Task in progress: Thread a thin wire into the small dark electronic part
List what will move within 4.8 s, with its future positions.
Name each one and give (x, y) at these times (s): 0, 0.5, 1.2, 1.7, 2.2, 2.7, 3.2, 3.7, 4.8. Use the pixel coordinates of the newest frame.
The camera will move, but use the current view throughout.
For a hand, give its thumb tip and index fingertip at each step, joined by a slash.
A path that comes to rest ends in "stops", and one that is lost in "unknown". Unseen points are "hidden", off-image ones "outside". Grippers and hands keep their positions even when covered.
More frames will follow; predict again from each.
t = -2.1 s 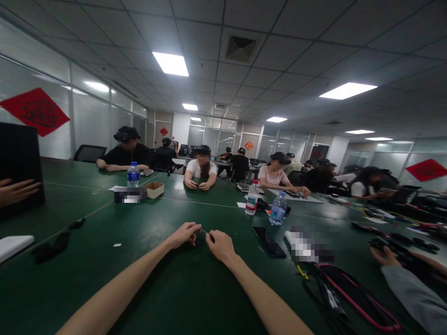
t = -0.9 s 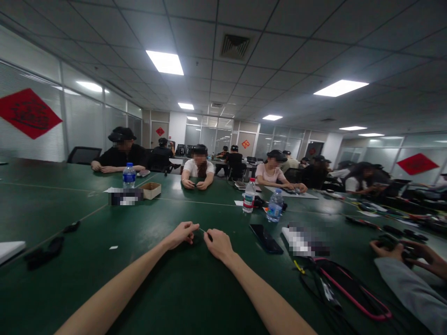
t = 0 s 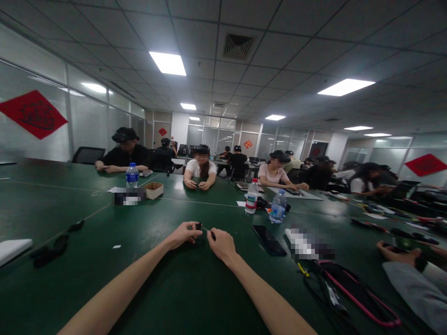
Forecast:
left hand: (202, 231)/(194, 232) (199, 223)/(200, 226) (200, 229)/(193, 232) (201, 229)/(193, 231) (202, 230)/(193, 233) (199, 222)/(198, 227) (195, 216)/(198, 226) (195, 216)/(198, 227) (198, 219)/(200, 227)

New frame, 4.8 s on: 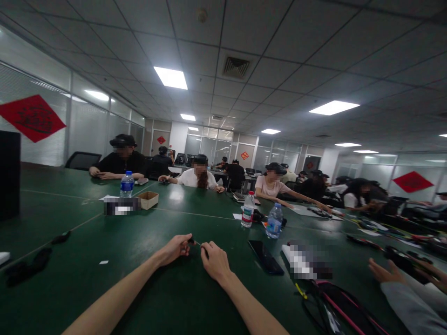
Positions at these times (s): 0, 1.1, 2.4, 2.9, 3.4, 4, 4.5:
left hand: (192, 233)/(194, 241) (192, 234)/(195, 240) (193, 238)/(190, 241) (192, 239)/(188, 241) (192, 246)/(187, 240) (192, 248)/(196, 232) (195, 252)/(196, 240)

